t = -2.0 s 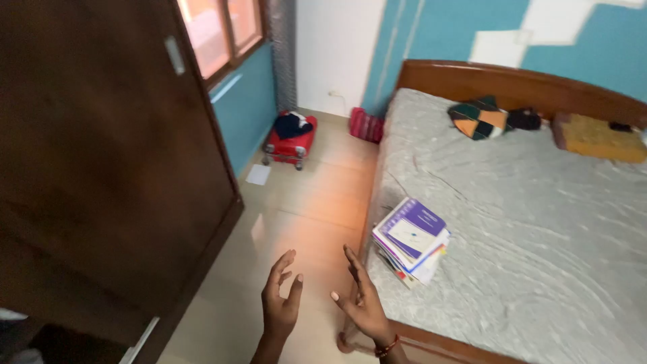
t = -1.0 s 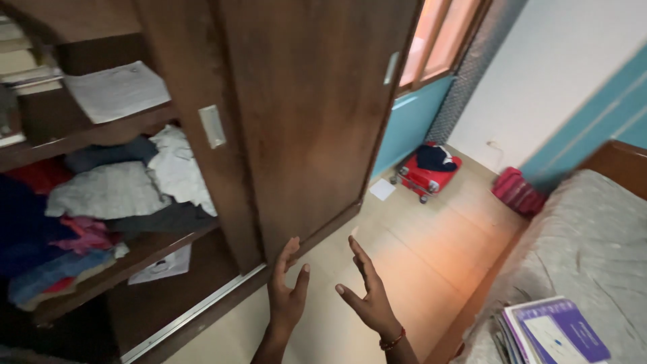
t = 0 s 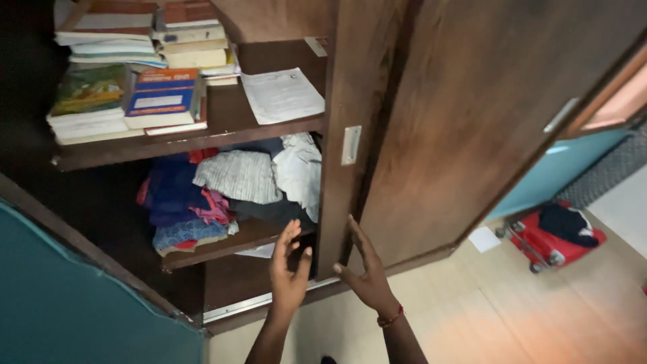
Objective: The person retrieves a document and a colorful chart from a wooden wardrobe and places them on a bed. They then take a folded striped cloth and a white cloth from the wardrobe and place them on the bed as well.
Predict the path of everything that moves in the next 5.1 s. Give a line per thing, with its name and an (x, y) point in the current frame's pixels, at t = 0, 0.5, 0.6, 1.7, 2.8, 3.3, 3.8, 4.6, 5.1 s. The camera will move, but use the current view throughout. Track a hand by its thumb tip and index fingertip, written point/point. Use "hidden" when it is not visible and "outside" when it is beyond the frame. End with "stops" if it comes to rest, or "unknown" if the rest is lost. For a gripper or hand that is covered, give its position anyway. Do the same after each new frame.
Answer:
white printed document marked C: (283, 95) (283, 95) (283, 95) (283, 95) (282, 66) (269, 55) (263, 67) (270, 87) (282, 95)
left hand: (308, 249)/(292, 223) (305, 199)/(284, 173) (302, 194)/(281, 168) (266, 103)/(244, 75) (253, 77)/(241, 45) (238, 73)/(227, 48) (232, 90)/(214, 67) (240, 107)/(235, 89) (244, 111)/(236, 89)
right hand: (335, 267)/(351, 220) (323, 206)/(335, 166) (320, 199)/(331, 159) (266, 107)/(277, 81) (282, 77)/(293, 67) (284, 75)/(300, 73) (287, 69)/(287, 69) (294, 86)/(294, 83) (301, 102)/(304, 99)

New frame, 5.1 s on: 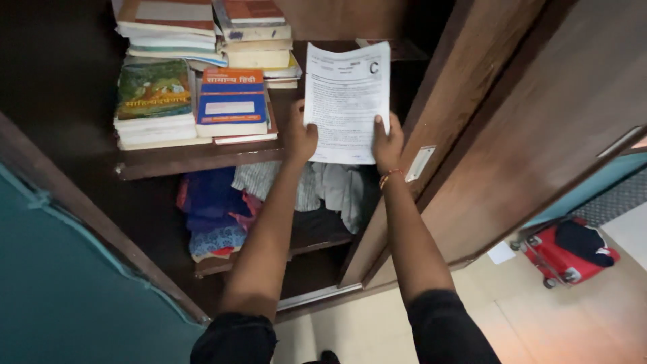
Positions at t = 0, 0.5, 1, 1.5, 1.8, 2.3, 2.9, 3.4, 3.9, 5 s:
white printed document marked C: (347, 104) (357, 162) (400, 234) (506, 313) outside outside outside outside outside outside
left hand: (311, 124)/(305, 100) (314, 183)/(312, 163) (354, 245)/(354, 225) (442, 306)/(448, 285) (518, 353)/(526, 330) outside outside outside outside outside
right hand: (377, 117)/(378, 113) (391, 182)/(392, 176) (434, 263)/(435, 256) outside/(555, 357) outside outside outside outside outside outside

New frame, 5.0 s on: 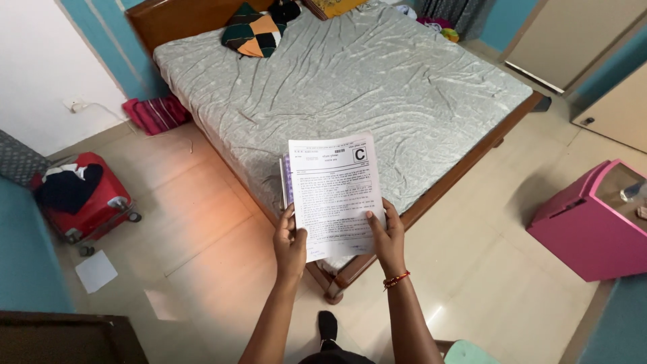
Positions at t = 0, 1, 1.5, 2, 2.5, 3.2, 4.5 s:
white printed document marked C: (336, 197) (329, 160) (322, 165) (317, 162) stops
left hand: (305, 228)/(296, 203) (307, 172)/(300, 153) (301, 170)/(295, 158) (300, 165)/(293, 153) (304, 158)/(293, 146) (304, 151)/(297, 139) (303, 186)/(293, 173)
right hand: (369, 213)/(374, 199) (351, 158)/(355, 146) (340, 166)/(342, 157) (335, 161)/(340, 151) (331, 155)/(337, 149) (336, 146)/(340, 143) (344, 165)/(337, 163)

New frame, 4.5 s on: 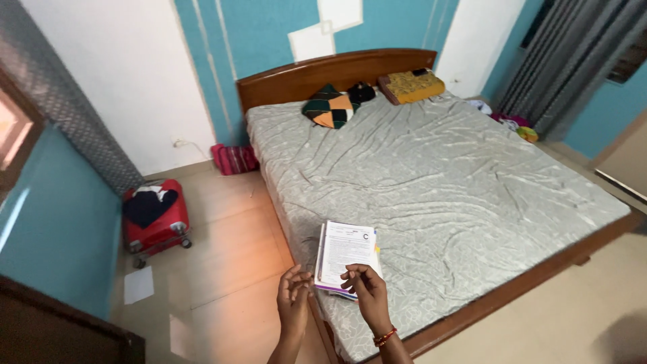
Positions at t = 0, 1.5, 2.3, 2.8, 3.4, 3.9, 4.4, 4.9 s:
left hand: (305, 284)/(299, 267) outside outside outside unknown
right hand: (353, 273)/(347, 269) outside outside outside outside unknown

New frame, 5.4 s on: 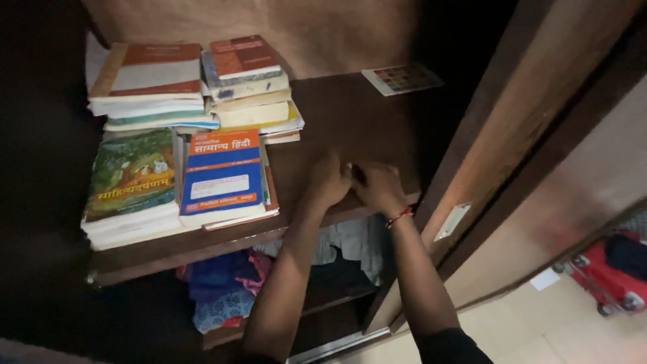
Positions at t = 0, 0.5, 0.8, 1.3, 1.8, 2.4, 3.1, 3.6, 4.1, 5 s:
colorful India chart booklet: (401, 78) (401, 78) (401, 78) (401, 78) (401, 78) (388, 83) (380, 97) (357, 94) stops
left hand: (348, 163)/(337, 149) (365, 151)/(365, 143) (365, 134)/(363, 119) (365, 117)/(354, 105) (361, 115)/(353, 112) (362, 113)/(355, 109) (354, 107)/(346, 98) (361, 110)/(334, 92) (359, 110)/(326, 92) (350, 103)/(320, 89)
right hand: (350, 176)/(350, 162) (359, 156)/(366, 142) (363, 135)/(376, 122) (370, 114)/(390, 100) (368, 101)/(383, 91) (369, 96)/(381, 91) (373, 100)/(404, 91) (372, 93)/(388, 94) (373, 100)/(396, 92) (380, 93)/(389, 98)

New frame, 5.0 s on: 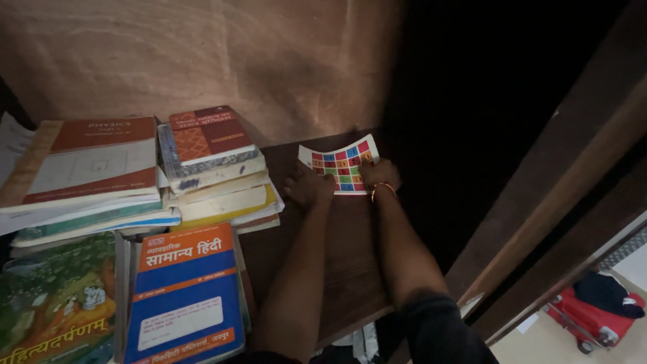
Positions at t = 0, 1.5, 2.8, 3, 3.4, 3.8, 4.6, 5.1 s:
colorful India chart booklet: (341, 167) (323, 124) (337, 160) (341, 169) (344, 181) (347, 197) outside outside
left hand: (329, 177)/(292, 160) (307, 151)/(297, 136) (307, 199)/(299, 187) (310, 208)/(303, 199) (313, 223)/(304, 211) (314, 242)/(303, 221) outside outside
right hand: (362, 163)/(372, 167) (358, 148)/(356, 159) (358, 209)/(367, 208) (364, 221)/(373, 220) (376, 239)/(379, 233) (381, 260)/(386, 255) outside outside

